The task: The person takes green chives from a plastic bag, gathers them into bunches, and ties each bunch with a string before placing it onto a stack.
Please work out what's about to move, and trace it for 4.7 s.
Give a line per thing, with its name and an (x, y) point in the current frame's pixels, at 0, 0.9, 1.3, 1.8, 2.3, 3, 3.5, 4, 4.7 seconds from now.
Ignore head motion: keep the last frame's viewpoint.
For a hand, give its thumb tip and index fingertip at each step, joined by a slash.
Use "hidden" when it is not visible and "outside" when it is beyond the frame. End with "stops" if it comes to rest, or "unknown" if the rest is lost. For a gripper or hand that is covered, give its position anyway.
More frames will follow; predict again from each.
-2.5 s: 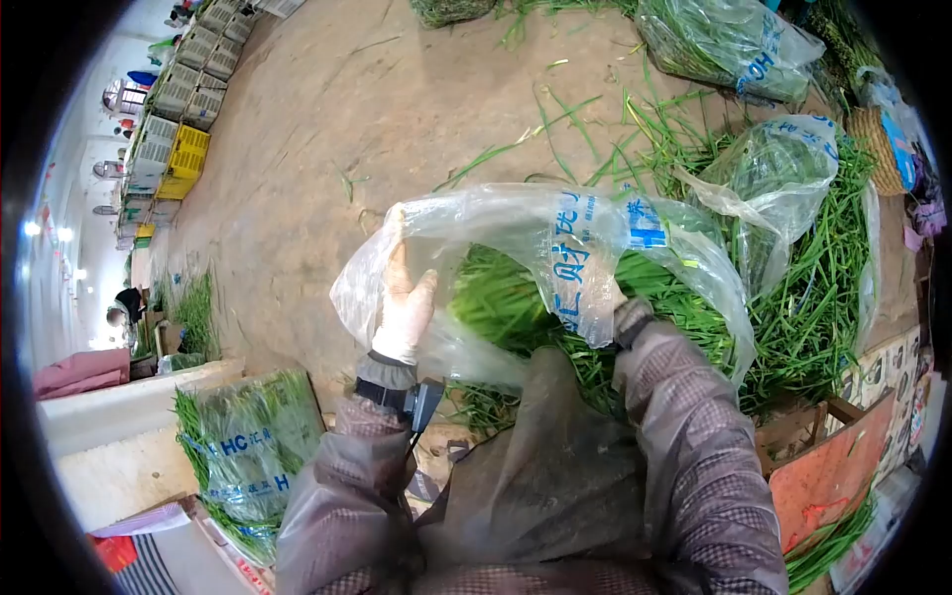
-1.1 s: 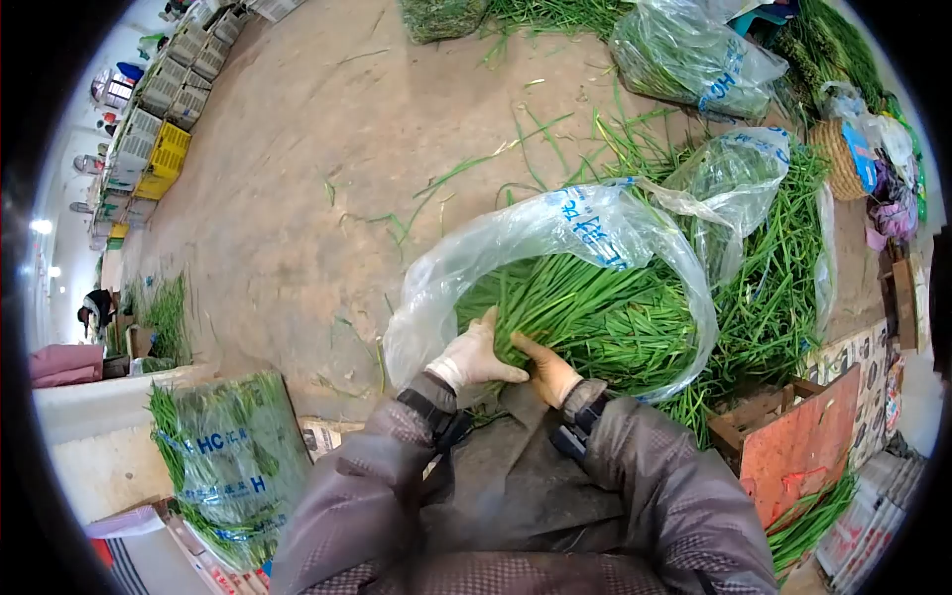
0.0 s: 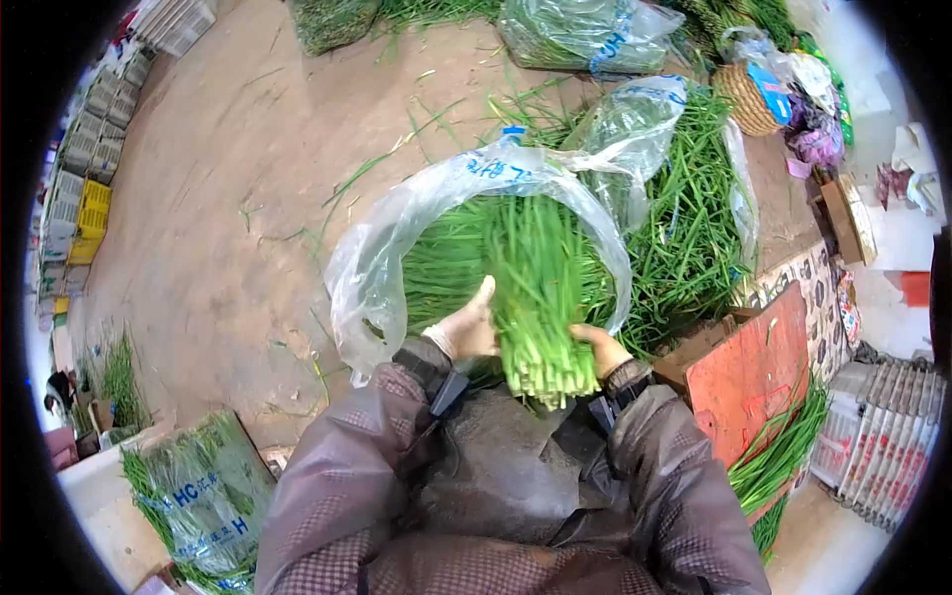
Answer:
bunch of green chives: (535, 305) (803, 344) (869, 480) (908, 460) (875, 411) outside (480, 487) (463, 456) (462, 440)
left hand: (490, 276)/(530, 307) (684, 509)/(712, 422) (747, 575)/(820, 489) (839, 553)/(884, 494) (866, 461)/(872, 450) unknown
right hand: (569, 325)/(546, 325) (729, 529)/(809, 388) (801, 573)/(853, 515) (836, 540)/(884, 489) (835, 474)/(856, 437) outside (627, 513)/(626, 495) (635, 559)/(622, 538) (635, 508)/(633, 493)

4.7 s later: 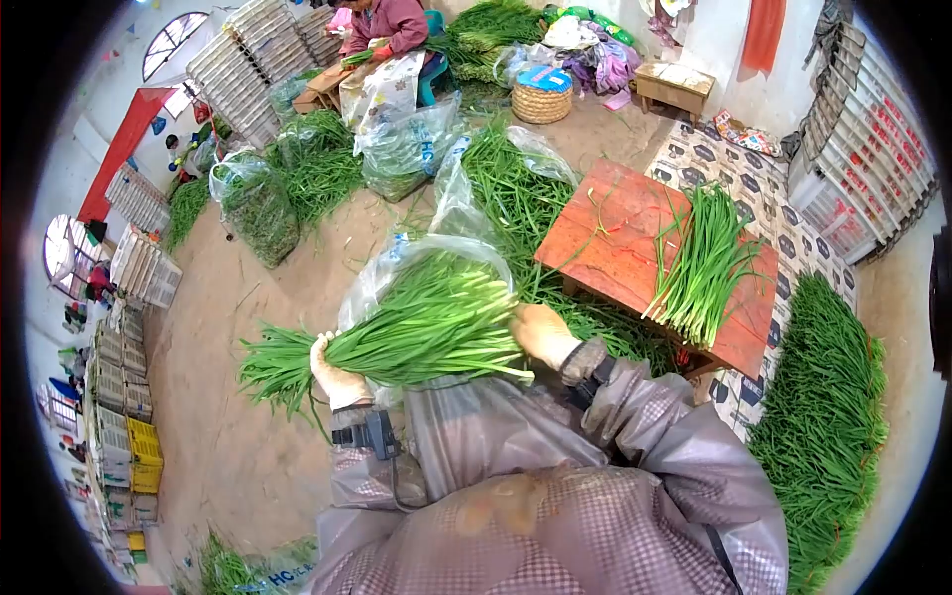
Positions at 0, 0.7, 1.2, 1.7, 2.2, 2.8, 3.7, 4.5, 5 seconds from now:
bunch of green chives: (394, 339) (397, 347) (390, 354) (386, 364) (380, 369) (381, 371) (381, 360) stops
left hand: (321, 338)/(325, 336) (320, 343)/(324, 341) (311, 347)/(310, 336) (303, 357)/(298, 338) (301, 364)/(295, 343) (300, 371)/(295, 351) (313, 357)/(312, 332) stops
right hand: (512, 321)/(518, 323) (558, 308)/(547, 310) (562, 304)/(546, 306) (524, 353)/(513, 331) (534, 331)/(533, 341) (580, 353)/(587, 348) (483, 326)/(460, 309) (562, 193)/(518, 205) (448, 340)/(444, 335)

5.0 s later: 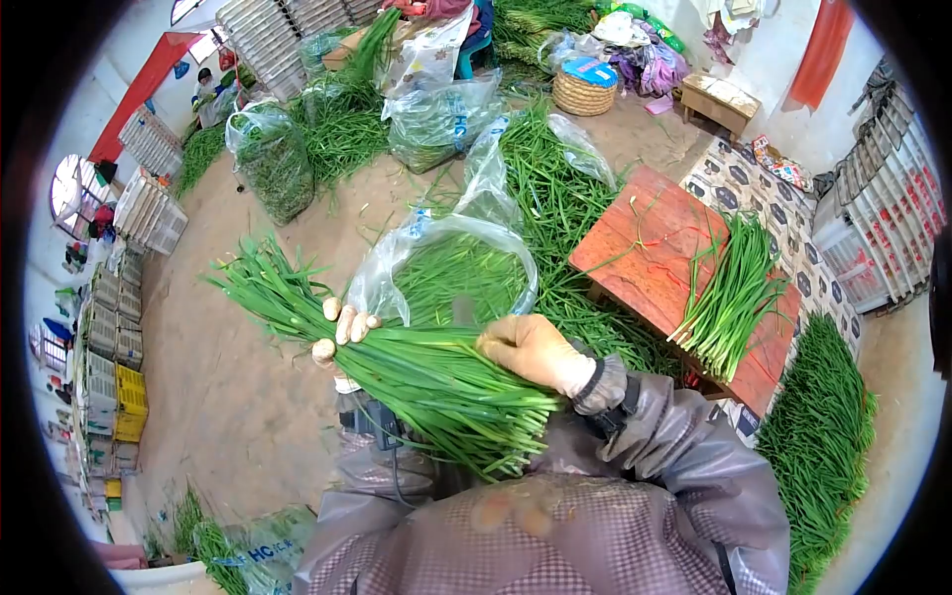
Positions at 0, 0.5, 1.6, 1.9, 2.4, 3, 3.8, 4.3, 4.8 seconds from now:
bunch of green chives: (399, 364) (400, 364) (408, 361) (407, 360) (406, 363) (419, 344) stops
left hand: (329, 348)/(330, 317) (330, 346)/(332, 315) (334, 337)/(337, 307) (333, 335)/(338, 303) (336, 333)/(340, 302) (334, 319)/(336, 304) (334, 319)/(337, 306) (337, 317)/(340, 306) (341, 315)/(342, 308)
right hand: (483, 348)/(478, 340) (596, 273)/(577, 287) (541, 306)/(521, 288) (474, 332)/(463, 325) (497, 365)/(473, 353) (549, 334)/(547, 323) (545, 337)/(551, 341) (492, 347)/(492, 348) (528, 351)/(526, 343)

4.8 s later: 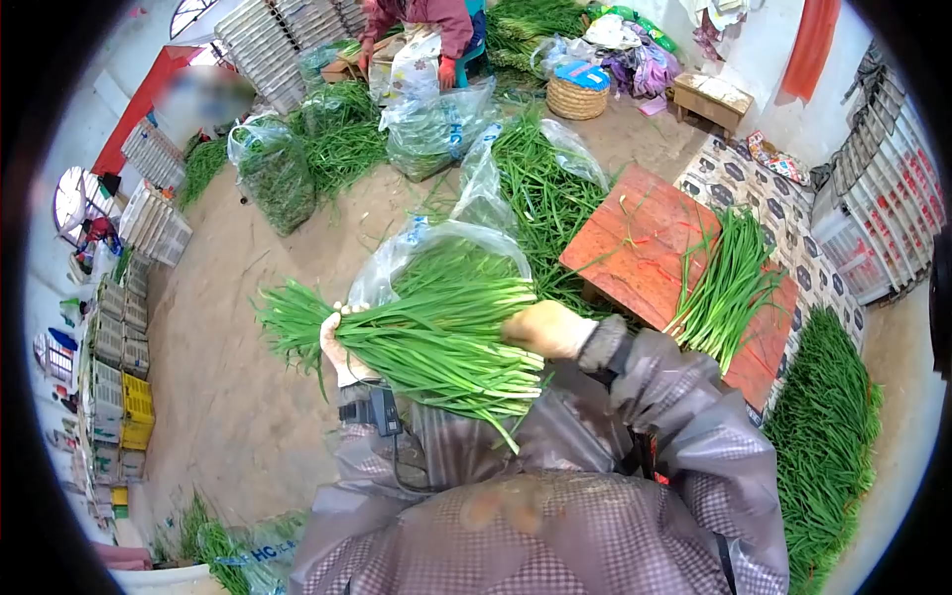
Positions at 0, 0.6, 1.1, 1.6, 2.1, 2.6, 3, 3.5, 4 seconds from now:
left hand: (337, 315)/(338, 308) (337, 317)/(340, 312) (339, 315)/(344, 310) (342, 318)/(347, 314) (343, 317)/(348, 312) (343, 321)/(348, 316) (338, 326)/(347, 308) (347, 328)/(358, 321) (347, 327)/(360, 319)
right hand: (516, 346)/(514, 339) (530, 356)/(535, 350) (524, 336)/(511, 312) (516, 321)/(512, 306) (500, 331)/(508, 324) (585, 344)/(596, 339) (507, 266)/(510, 267) (560, 249)/(554, 261) (499, 323)/(532, 323)

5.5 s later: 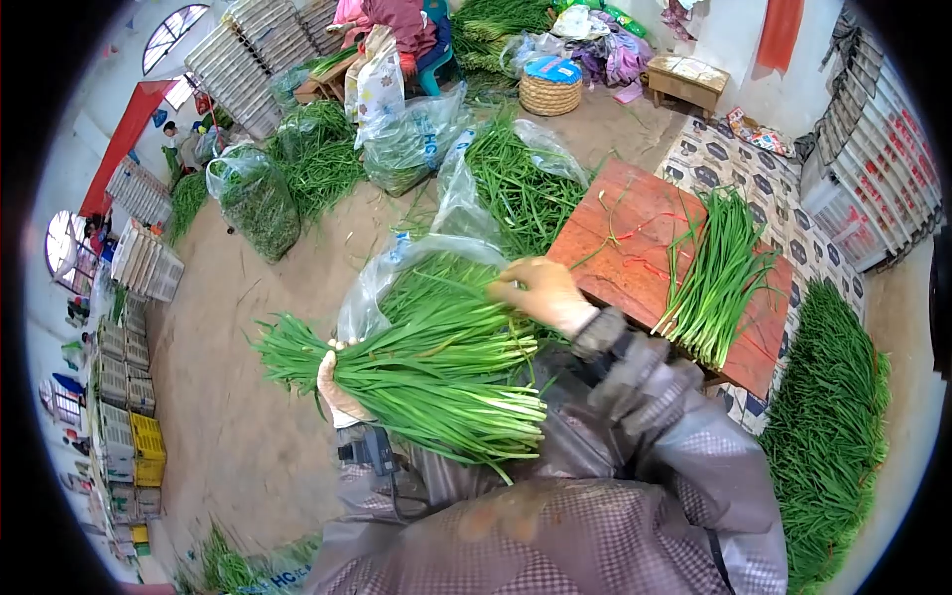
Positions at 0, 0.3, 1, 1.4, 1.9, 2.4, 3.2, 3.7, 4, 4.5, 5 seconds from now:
bunch of green chives: (409, 372) (405, 373) (404, 372) (411, 370) (417, 371) (413, 355) stops
left hand: (333, 355)/(340, 345) (329, 357)/(335, 346) (331, 360)/(337, 351) (333, 360)/(342, 353) (334, 363)/(344, 354) (331, 367)/(338, 354) (334, 372)/(343, 362) (337, 373)/(344, 364) (336, 377)/(343, 369) (339, 379)/(348, 368) (334, 383)/(341, 372)
right hand: (498, 290)/(506, 283) (517, 237)/(501, 242) (591, 280)/(575, 282) (492, 336)/(522, 312) (499, 324)/(493, 303) (508, 320)/(492, 317) (523, 336)/(515, 350) (577, 297)/(551, 303) (541, 311)/(527, 315) (526, 378)/(518, 370) (622, 356)/(625, 356)

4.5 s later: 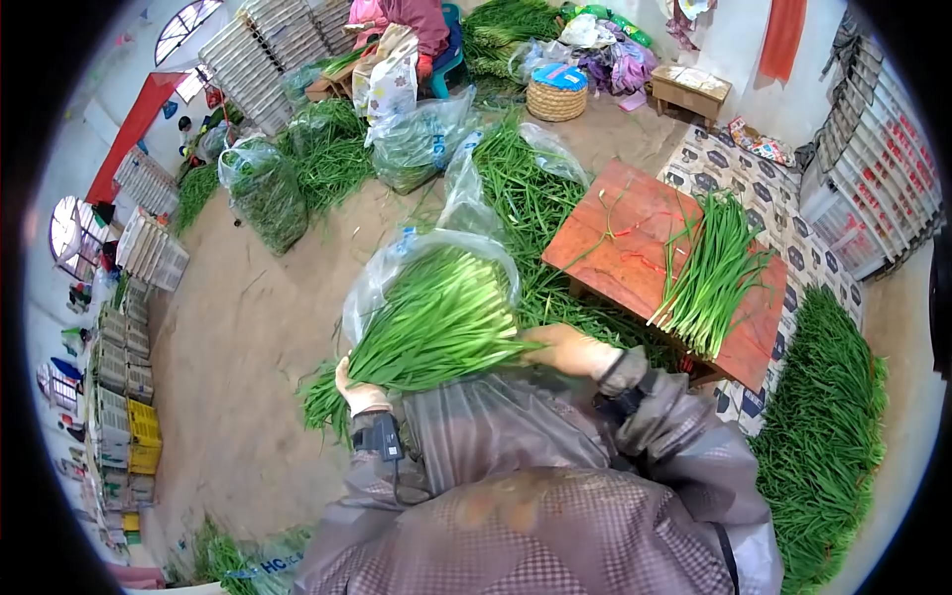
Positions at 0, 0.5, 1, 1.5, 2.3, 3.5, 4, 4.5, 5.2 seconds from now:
bunch of green chives: (416, 339) (413, 341) (417, 350) (410, 360) (396, 384) (388, 386) (403, 376) (397, 356) (370, 350)
left hand: (343, 359)/(352, 349) (337, 363)/(344, 353) (325, 355)/(330, 346) (324, 353)/(326, 339) (307, 379)/(307, 363) (308, 385)/(305, 367) (308, 369)/(312, 352) (309, 334)/(313, 315) (305, 321)/(306, 305)
right hand: (524, 356)/(517, 349) (619, 349)/(622, 350) (506, 379)/(492, 369) (504, 360)/(493, 360) (577, 349)/(569, 360) (536, 388)/(537, 395) (478, 320)/(450, 279) (533, 352)/(533, 369) (581, 343)/(581, 349)

